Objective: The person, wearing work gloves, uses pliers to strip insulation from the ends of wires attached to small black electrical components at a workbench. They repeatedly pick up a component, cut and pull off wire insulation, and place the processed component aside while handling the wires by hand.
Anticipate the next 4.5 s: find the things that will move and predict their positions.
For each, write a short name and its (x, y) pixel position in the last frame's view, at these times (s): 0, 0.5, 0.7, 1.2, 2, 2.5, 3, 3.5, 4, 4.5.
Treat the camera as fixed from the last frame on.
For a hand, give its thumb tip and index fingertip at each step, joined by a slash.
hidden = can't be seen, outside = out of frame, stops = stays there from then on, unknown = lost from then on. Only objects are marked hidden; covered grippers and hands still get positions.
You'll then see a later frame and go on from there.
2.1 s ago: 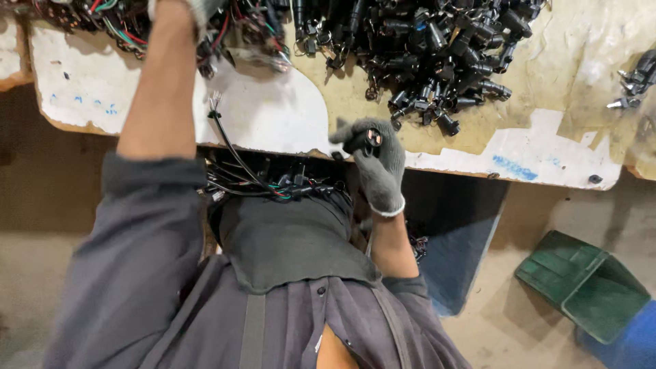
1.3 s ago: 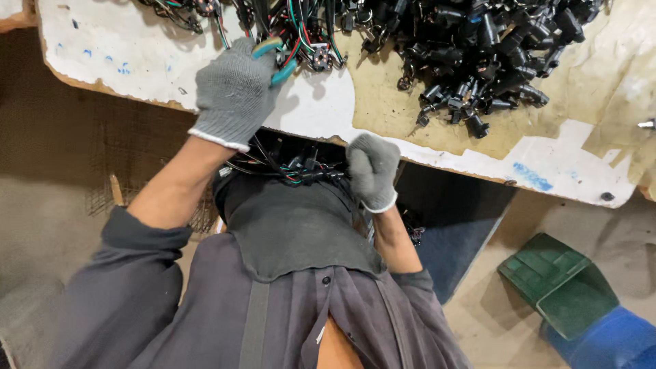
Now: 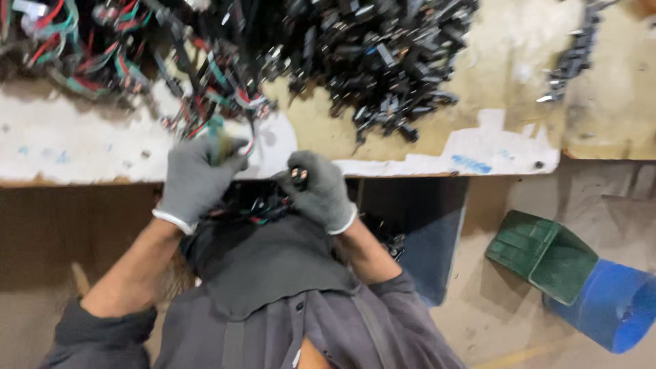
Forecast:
teal and yellow pliers: (217, 141) (249, 183) (153, 227) (236, 107) (258, 148) (231, 133) (243, 156) (278, 270) (282, 101) (230, 143)
black ignition switch: (298, 176) (293, 190) (271, 214) hidden hidden hidden hidden hidden hidden hidden
black ignition switch: hidden hidden hidden hidden (313, 81) (307, 163) (286, 186) hidden hidden (265, 229)
black cable with red and green wires: (249, 118) (277, 129) (265, 159) (213, 224) hidden hidden hidden hidden hidden hidden
black cable with red and green wires: hidden hidden hidden hidden (261, 105) (249, 97) (263, 118) (226, 157) (219, 182) (207, 223)
left hand: (249, 158)/(248, 142) (270, 193)/(276, 171) (247, 255)/(249, 228) (237, 129)/(232, 125) (263, 158)/(264, 151) (253, 147)/(253, 136) (276, 176)/(278, 160) (305, 284)/(306, 254) (281, 117)/(270, 116) (237, 158)/(232, 148)
right hand: (277, 179)/(293, 164) (267, 212)/(271, 180) (262, 225)/(270, 199) (256, 233)/(257, 210) (287, 71)/(301, 33) (285, 169)/(298, 148) (264, 212)/(264, 153) (275, 221)/(271, 209) (287, 187)/(289, 175) (271, 68)/(268, 43)

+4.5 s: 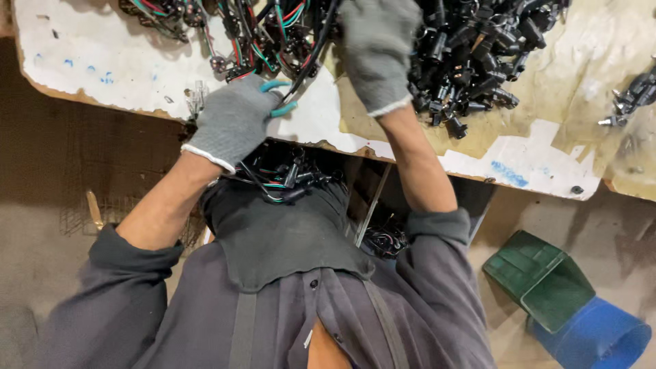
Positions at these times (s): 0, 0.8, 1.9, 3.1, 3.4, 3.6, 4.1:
teal and yellow pliers: (275, 99) (259, 84) (258, 103) (281, 126) (232, 70) (234, 135) (196, 76)
black ignition switch: hidden (355, 121) (313, 136) (313, 167) (311, 159) (303, 170) (283, 197)
black cable with red and green wires: (313, 56) (334, 60) (312, 73) (316, 94) (322, 90) (296, 90) (219, 190)
left hand: (279, 116)/(276, 105) (291, 104)/(296, 85) (287, 114)/(279, 106) (300, 155)/(295, 155) (262, 116)/(267, 119) (274, 195)/(278, 189) (214, 87)/(199, 71)
right hand: (339, 27)/outside (335, 146)/(339, 145) (303, 138)/(320, 126) (291, 190)/(314, 157) (283, 174)/(306, 156) (283, 177)/(282, 154) (262, 204)/(257, 167)

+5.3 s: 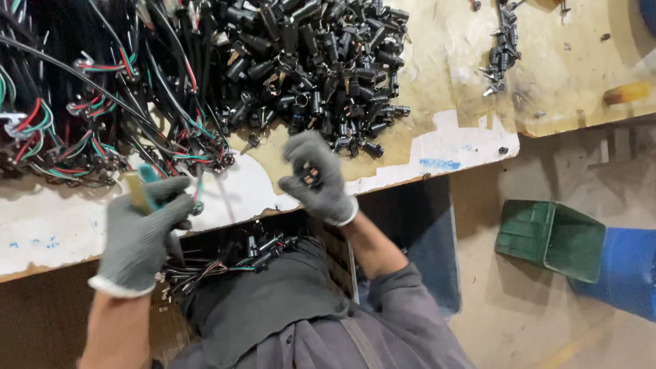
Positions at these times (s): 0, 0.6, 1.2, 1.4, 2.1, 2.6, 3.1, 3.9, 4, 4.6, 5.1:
teal and yellow pliers: (144, 191) (204, 220) (245, 252) (189, 151) (239, 135) (230, 162) (230, 160) (231, 130) (225, 148) (224, 161) (153, 190)
black ignition switch: (311, 177) (247, 219) (258, 214) (261, 212) hidden hidden hidden hidden hidden hidden hidden
black cable with red and green wires: (198, 159) (226, 179) (205, 195) hidden hidden hidden hidden hidden hidden (216, 269) (219, 223)
left hand: (189, 203)/(188, 186) (234, 221)/(231, 204) (274, 249)/(260, 240) (226, 171)/(235, 160) (229, 133)/(247, 90) (142, 201)/(205, 62) (187, 175)/(224, 89) (234, 157)/(253, 145) (218, 161)/(245, 145) (254, 177)/(229, 158) (187, 180)/(168, 173)
right hand: (272, 187)/(287, 168) (230, 249)/(224, 209) (243, 249)/(236, 225) (246, 233)/(257, 217) (242, 237)/(250, 206) (243, 239)/(250, 217) (238, 242)/(253, 213) (243, 245)/(246, 218) (241, 242)/(242, 221) (256, 275)/(240, 269) (254, 254)/(247, 245)

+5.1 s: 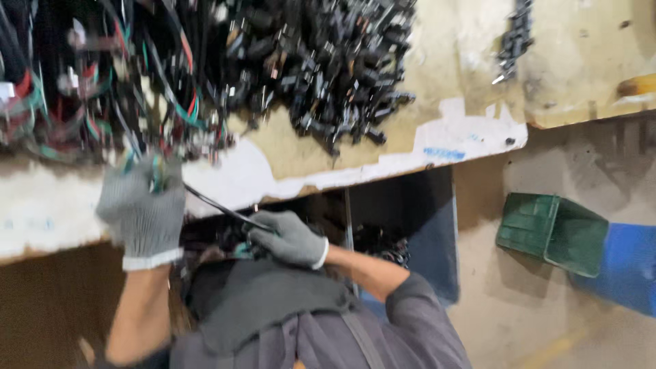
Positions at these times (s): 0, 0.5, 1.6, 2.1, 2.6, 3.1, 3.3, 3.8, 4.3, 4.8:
teal and yellow pliers: (147, 169) (141, 130) (148, 138) (178, 185) (157, 179) (107, 180) (181, 205) (89, 231) (133, 248) (185, 199)
black ignition switch: hidden hidden hidden (305, 127) (306, 147) (249, 205) (240, 227) (226, 236) (233, 229) hidden
black cable with red and green wires: hidden hidden hidden hidden (173, 141) (178, 113) (219, 158) (201, 170) (200, 162) hidden
left hand: (182, 160)/(162, 152) (178, 131)/(176, 121) (184, 147)/(166, 147) (186, 193)/(184, 180) (166, 191)/(158, 185) (168, 194)/(166, 177) (212, 220)/(214, 200) (211, 221)/(210, 204) (236, 208)/(235, 195) (223, 209)/(219, 200)
right hand: (251, 238)/(244, 229) (254, 242)/(231, 231) (260, 258)/(239, 252) (308, 127)/(312, 123) (295, 162)/(293, 136) (227, 223)/(239, 201) (226, 249)/(222, 212) (219, 257)/(237, 226) (218, 251)/(236, 225) (250, 280)/(242, 259)

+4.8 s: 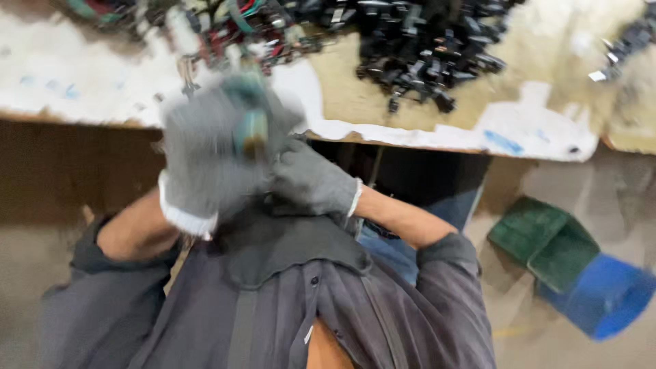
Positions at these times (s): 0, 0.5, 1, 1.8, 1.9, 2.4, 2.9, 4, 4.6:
teal and yellow pliers: (249, 118) (289, 29) (272, 107) (231, 78) (250, 89) (275, 116) (293, 264) (238, 86) (191, 75)
black ignition switch: hidden hidden (373, 45) (328, 135) (317, 143) (313, 143) hidden hidden hidden
black cable with red and green wires: hidden hidden (291, 67) (290, 66) (301, 66) (307, 67) (270, 131) hidden hidden
black cable with red and green wires: hidden hidden hidden hidden hidden hidden hidden (236, 38) (221, 30)
left hand: (285, 140)/(284, 129) (294, 48)/(279, 42) (269, 117)/(271, 108) (275, 114)/(276, 96) (289, 123)/(292, 103) (292, 130)/(297, 109) (310, 257)/(307, 243) (256, 97)/(246, 89) (235, 92)/(229, 69)
right hand: (277, 214)/(272, 190) (308, 19)/(332, 8) (350, 30)/(372, 11) (297, 143)/(316, 120) (292, 161)/(310, 127) (285, 168)/(295, 129) (291, 194)/(292, 181) (296, 41)/(314, 22) (298, 104)/(318, 97)

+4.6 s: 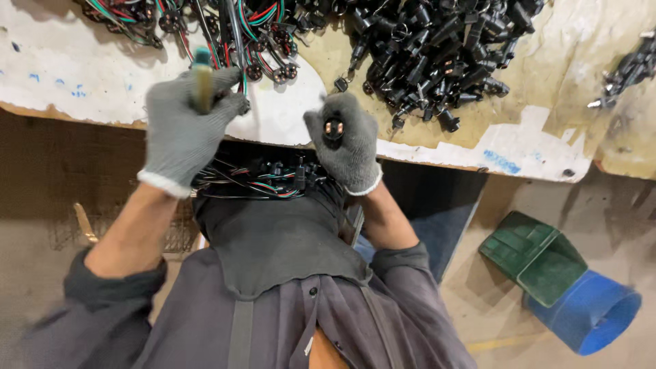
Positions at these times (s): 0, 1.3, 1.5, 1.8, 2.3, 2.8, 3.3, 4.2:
teal and yellow pliers: (203, 82) (295, 280) (277, 257) (334, 231) (196, 34) (250, 101) (242, 93) (99, 115)
black ignition switch: (333, 130) hidden hidden hidden (275, 195) stops
black ignition switch: hidden hidden hidden hidden hidden (402, 60) (374, 122) (312, 159)
black cable with red and green wires: (237, 41) (255, 115) (266, 122) (247, 129) (225, 193) stops
black cable with red and green wires: hidden hidden hidden hidden hidden (239, 60) (231, 46) (303, 82)
left hand: (245, 101)/(240, 78) (298, 269)/(302, 249) (306, 289)/(306, 255) (334, 226)/(346, 207) (233, 62)/(216, 63) (259, 113)/(250, 107) (247, 115)/(244, 104) (225, 150)/(216, 132)
right hand: (306, 115)/(326, 110) (288, 196)/(282, 172) (293, 200)/(292, 184) (285, 218)/(281, 196) (342, 47)/(367, 18) (369, 56)/(394, 42) (375, 131)/(356, 116) (278, 177)/(298, 153)

